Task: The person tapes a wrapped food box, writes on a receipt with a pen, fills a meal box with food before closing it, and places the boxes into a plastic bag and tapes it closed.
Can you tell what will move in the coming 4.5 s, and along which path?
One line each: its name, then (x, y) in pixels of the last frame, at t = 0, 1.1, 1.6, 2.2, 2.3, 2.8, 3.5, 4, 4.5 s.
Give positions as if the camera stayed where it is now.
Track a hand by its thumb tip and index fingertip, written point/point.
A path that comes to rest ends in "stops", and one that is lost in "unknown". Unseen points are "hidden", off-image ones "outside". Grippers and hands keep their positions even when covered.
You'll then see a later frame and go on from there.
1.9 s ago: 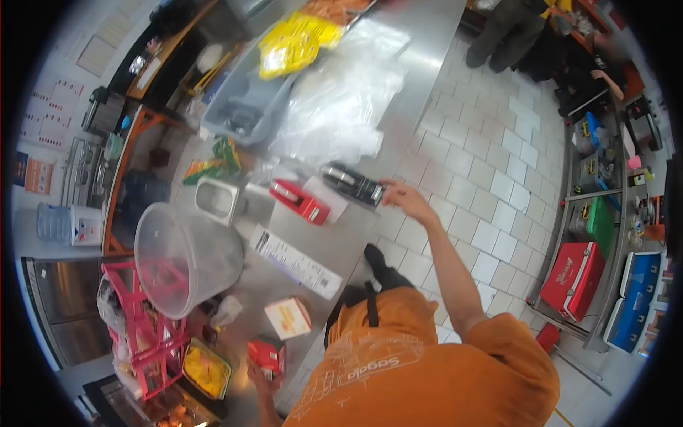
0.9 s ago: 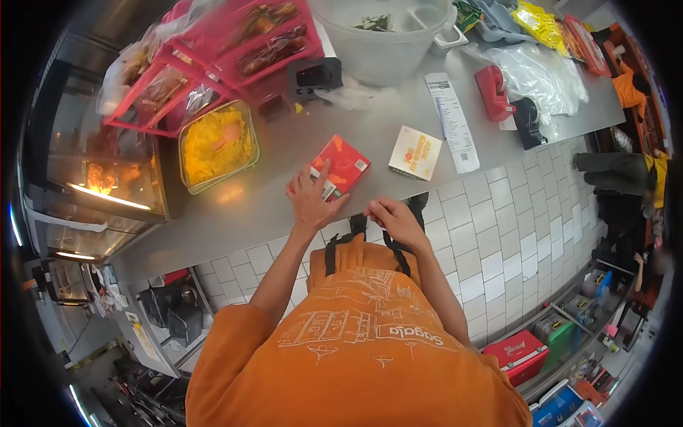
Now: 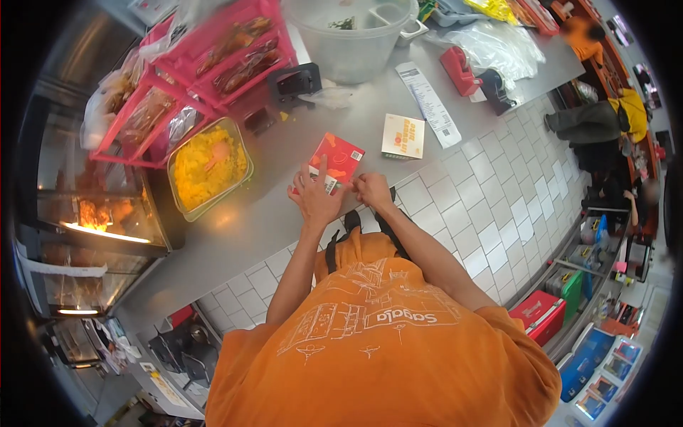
clear plastic carrier bag: hidden hidden hidden (516, 46) (518, 45) (542, 12) (587, 202) (547, 222) (539, 281)
left hand: (349, 187)/(326, 158) (545, 96)/(549, 97) (522, 53)/(520, 47) (514, 38)/(512, 37) (516, 36)/(515, 34) outside (590, 204)/(586, 203) (538, 205)/(538, 199) (522, 238)/(532, 242)
right hand: (352, 178)/(357, 190) (510, 148)/(508, 149) (520, 234)/(517, 236) (541, 201)/(538, 200) (545, 203)/(541, 203) (524, 218)/(521, 218) (585, 206)/(580, 203) (569, 248)/(564, 234) (560, 318)/(568, 294)

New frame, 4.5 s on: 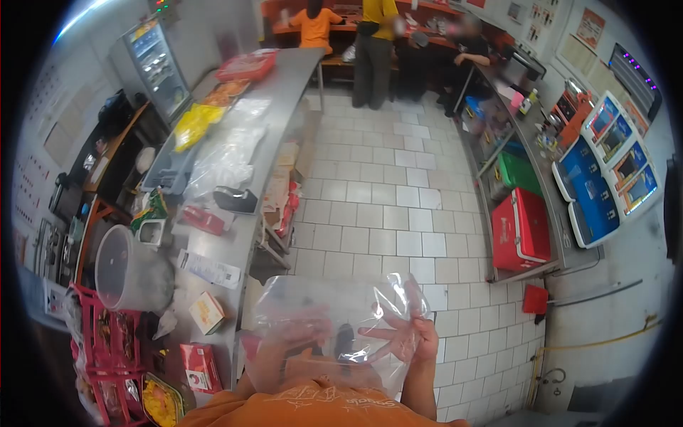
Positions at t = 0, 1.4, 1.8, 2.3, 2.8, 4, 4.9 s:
clear plastic carrier bag: (336, 329) (263, 350) (254, 352) (253, 363) (259, 366) (235, 366) (189, 382)
left hand: (277, 321)/(311, 299) (222, 351)/(226, 343) (241, 352)/(241, 351) (252, 361)/(259, 360) (259, 366)/(253, 369) (211, 365)/(201, 355) (169, 372)/(155, 360)
right hand: (416, 320)/(406, 285) (295, 346)/(313, 330) (287, 351)/(292, 342) (261, 369)/(264, 360) (269, 366)/(269, 358) (264, 353)/(260, 352) (225, 403)/(208, 378)

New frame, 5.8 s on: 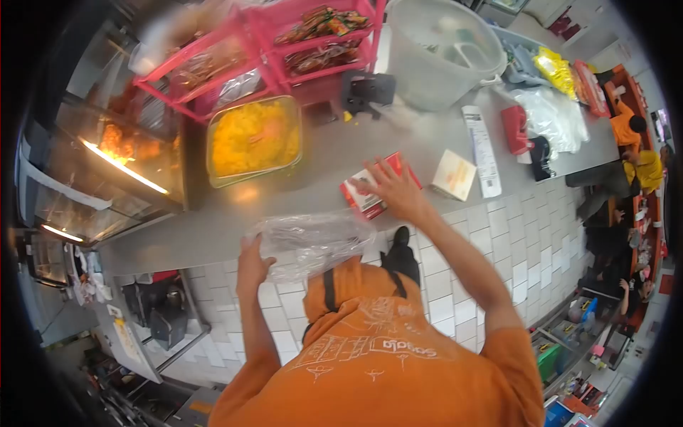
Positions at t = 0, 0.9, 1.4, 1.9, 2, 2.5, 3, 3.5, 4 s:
red meal box: (379, 186) (358, 208) (401, 208) (447, 184) stops
small white food box with orange print: (454, 175) (454, 175) (454, 175) (446, 175) (446, 177) (313, 239) (351, 209) (445, 177) (440, 177)
clear plastic carrier bag: (309, 241) (331, 210) (320, 211) (305, 217) (305, 217) (325, 190) (314, 202) (366, 185) (400, 192)
small clear plastic packet: hidden hidden hidden hidden hidden hidden hidden (567, 81) (521, 84)
left hand: (268, 261)/(259, 234) (332, 245)/(323, 200) (308, 218)/(304, 197) (283, 216)/(286, 181) (282, 217)/(286, 179) (292, 195)/(286, 166) (297, 180)/(284, 140) (413, 142)/(389, 111) (448, 98)/(421, 77)
right hand: (389, 197)/(361, 176) (373, 232)/(347, 201) (452, 227)/(452, 216) (450, 186)/(447, 154) (448, 189)/(447, 153) (417, 270)/(387, 175) (408, 218)/(408, 200) (553, 181)/(551, 176) (508, 93)/(507, 93)

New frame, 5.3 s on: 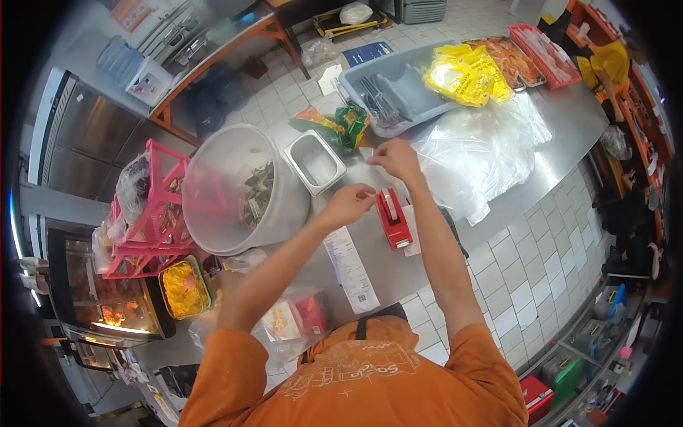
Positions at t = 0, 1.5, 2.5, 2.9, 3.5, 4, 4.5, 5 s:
red meal box: (306, 316) (306, 316) (306, 316) (306, 316) (283, 315) (271, 323) (275, 313) (264, 324)
small white food box with orange print: (281, 321) (281, 321) (281, 321) (281, 321) (260, 330) (241, 331) (250, 326) (238, 326)
clear plastic carrier bag: (272, 331) (272, 331) (284, 314) (248, 329) (251, 326) (238, 319) (243, 318) (226, 328)
small clear plastic packet: (370, 157) outside (231, 324) (202, 343) hidden hidden hidden hidden
left hand: (373, 202)/(373, 193) (233, 397)/(255, 394) (221, 349)/(215, 336) (179, 349)/(180, 345) (236, 343)/(229, 321) (226, 354)/(209, 327) (227, 331)/(223, 324) (236, 335)/(231, 321)
right hand: (375, 159)/(377, 160) (253, 426)/outside (259, 307)/(256, 306) (249, 330)/(252, 329) (244, 349)/(233, 320) (221, 323)/(228, 318) (235, 334)/(226, 315) (200, 357)/(193, 343)

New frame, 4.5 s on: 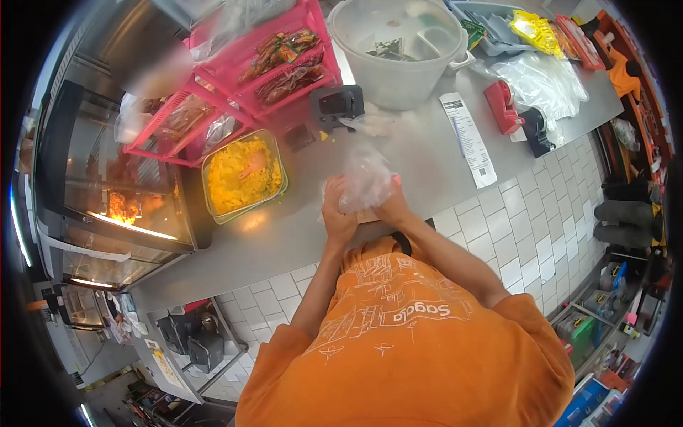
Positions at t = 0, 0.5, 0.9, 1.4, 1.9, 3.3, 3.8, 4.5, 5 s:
red meal box: (391, 188) (387, 194) (375, 188) (414, 204) (414, 188) (417, 200) (403, 194) (381, 222) (405, 186)
small white food box with orange print: (363, 201) (363, 189) (364, 191) (403, 194) (400, 182) (433, 196) (423, 189) (398, 192) (379, 194)
clear plastic carrier bag: (364, 184) (351, 187) (376, 184) (401, 165) (412, 164) (450, 184) (436, 181) (407, 184) (357, 189)
left hand: (351, 192)/(349, 180) (367, 196)/(362, 176) (388, 206)/(382, 177) (410, 212)/(394, 174) (412, 154)/(417, 147) (441, 187)/(436, 181) (428, 185)/(429, 184) (392, 190)/(394, 177) (371, 197)/(367, 193)
right hand: (356, 202)/(357, 166) (326, 219)/(320, 193) (378, 206)/(380, 180) (390, 170)/(384, 164) (471, 132)/(453, 115) (435, 48)/(432, 47) (495, 83)/(494, 84) (402, 181)/(397, 160) (388, 215)/(379, 204)

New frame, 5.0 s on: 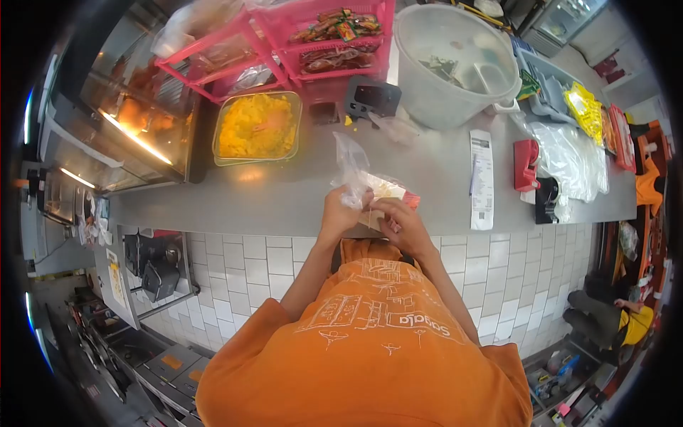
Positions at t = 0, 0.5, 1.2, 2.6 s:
right hand: (379, 219)/(376, 206) (380, 210)/(375, 200) (379, 202)/(380, 198) unknown

